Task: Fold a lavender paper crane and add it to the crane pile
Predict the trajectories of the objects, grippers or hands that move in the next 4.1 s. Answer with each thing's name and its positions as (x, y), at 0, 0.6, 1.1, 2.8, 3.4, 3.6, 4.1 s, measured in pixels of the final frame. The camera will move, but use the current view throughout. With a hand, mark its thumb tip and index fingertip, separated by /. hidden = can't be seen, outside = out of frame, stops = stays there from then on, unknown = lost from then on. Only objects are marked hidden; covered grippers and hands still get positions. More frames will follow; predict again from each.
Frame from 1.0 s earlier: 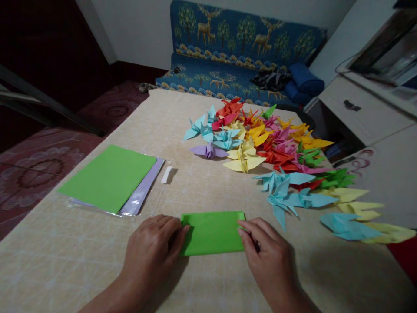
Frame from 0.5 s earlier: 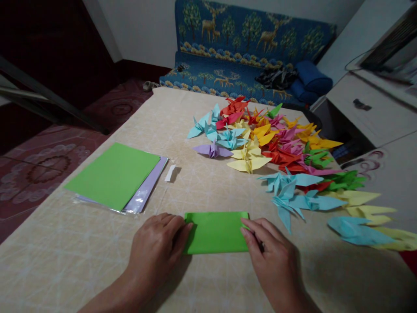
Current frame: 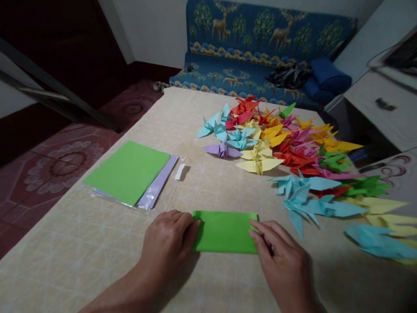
folded green paper sheet: (225, 231) (225, 231) (224, 230) (228, 196) (229, 206) (230, 217) (231, 243)
left hand: (197, 223)/(190, 235) (195, 220)/(190, 232) (193, 218)/(192, 215) (219, 178)/(219, 168) (226, 187)/(229, 192) (230, 192)/(228, 191) (238, 202)/(220, 205)
right hand: (255, 232)/(250, 224) (253, 231)/(248, 225) (247, 222)/(247, 220) (242, 206)/(244, 214) (234, 213)/(236, 216) (237, 217)/(237, 219) (246, 216)/(256, 206)

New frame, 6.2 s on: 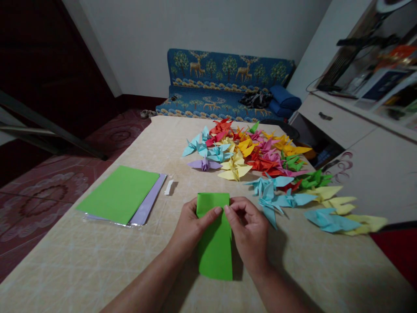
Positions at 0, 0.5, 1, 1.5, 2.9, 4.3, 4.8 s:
folded green paper sheet: (215, 236) (215, 237) (212, 243) (219, 240) (232, 199) (223, 205) (218, 212)
left hand: (223, 207)/(220, 206) (221, 207)/(217, 207) (213, 201)/(210, 211) (221, 207)/(221, 213) (200, 189)/(216, 204) (197, 193)/(195, 194) (197, 196)/(193, 203)
right hand: (228, 207)/(230, 214) (228, 207)/(231, 215) (225, 211)/(234, 209) (233, 204)/(243, 203) (246, 196)/(247, 193) (245, 199)/(248, 211) (239, 203)/(251, 219)

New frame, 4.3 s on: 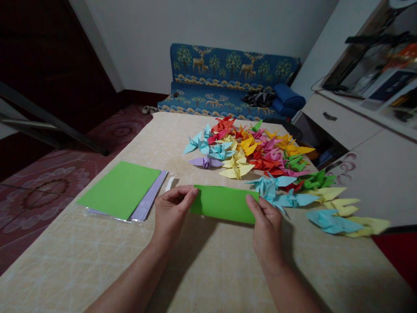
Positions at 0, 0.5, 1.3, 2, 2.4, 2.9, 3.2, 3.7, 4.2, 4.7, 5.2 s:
folded green paper sheet: (224, 203) (219, 210) (220, 214) (216, 214) (220, 215) (217, 214) (217, 214) (219, 214) (226, 223) (217, 220) (216, 213)
left hand: (198, 190)/(196, 192) (198, 194)/(193, 201) (202, 204)/(209, 208) (200, 216)/(205, 215) unknown
right hand: (247, 198)/(249, 210) (240, 201)/(252, 218) (237, 206)/(242, 216) (239, 205)/(241, 211) (161, 231)/(191, 188) (227, 233)/(231, 202) (241, 229)/(232, 215) (225, 211)/(226, 198) (231, 216)/(237, 224) (233, 239)/(220, 232) (227, 215)/(230, 216)

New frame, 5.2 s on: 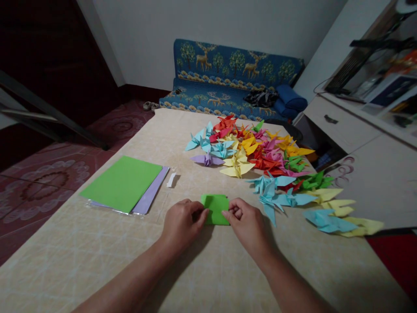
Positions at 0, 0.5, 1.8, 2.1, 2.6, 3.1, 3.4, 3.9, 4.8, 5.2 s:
folded green paper sheet: (216, 210) (212, 210) (211, 210) (210, 211) (211, 212) (210, 207) (208, 207) (204, 217) (202, 224) (211, 219)
left hand: (205, 210)/(202, 217) (203, 209)/(199, 215) (200, 203)/(196, 211) (199, 204)/(196, 210) (198, 203)/(195, 195) (203, 201)/(201, 199) (202, 202)/(198, 203) (200, 203)/(198, 199) (203, 208)/(195, 212) (206, 210)/(202, 220)
right hand: (227, 212)/(229, 213) (223, 209)/(226, 203) (222, 206)/(220, 201) (221, 206)/(219, 201) (212, 206)/(214, 195) (214, 200)/(219, 206) (213, 201)/(219, 208) (210, 209)/(217, 215) (205, 213)/(209, 218) (214, 203)/(215, 211)

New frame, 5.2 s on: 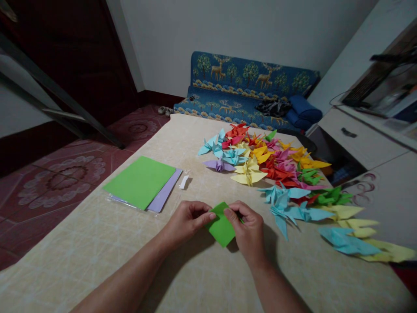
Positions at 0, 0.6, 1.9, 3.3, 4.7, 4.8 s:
folded green paper sheet: (222, 224) (216, 199) (216, 217) (228, 223) (225, 206) (225, 206)
left hand: (219, 215)/(213, 224) (218, 209)/(206, 224) (215, 207)/(203, 225) (214, 211)/(199, 229) (221, 217)/(216, 215) (221, 216)/(216, 215)
right hand: (226, 209)/(226, 217) (234, 209)/(233, 201) (221, 213)/(226, 220) (253, 195)/(249, 207) (235, 200)/(239, 197) (235, 200)/(239, 198)

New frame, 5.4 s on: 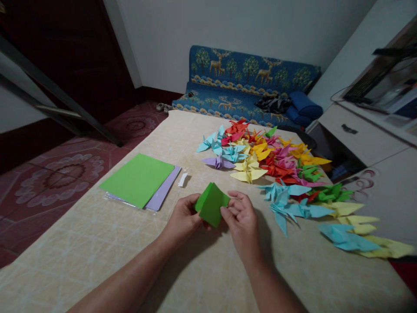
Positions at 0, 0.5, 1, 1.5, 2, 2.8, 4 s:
left hand: (218, 213)/(214, 209) (205, 209)/(205, 196) (210, 233)/(218, 227) (214, 219)/(207, 224) (210, 219)/(206, 223) (207, 217)/(212, 215) (212, 226)/(212, 230)
right hand: (222, 206)/(230, 193) (230, 215)/(218, 220) (233, 229)/(224, 229) (228, 209)/(229, 215) (229, 208)/(231, 214) (228, 207)/(229, 213) (241, 214)/(239, 214)

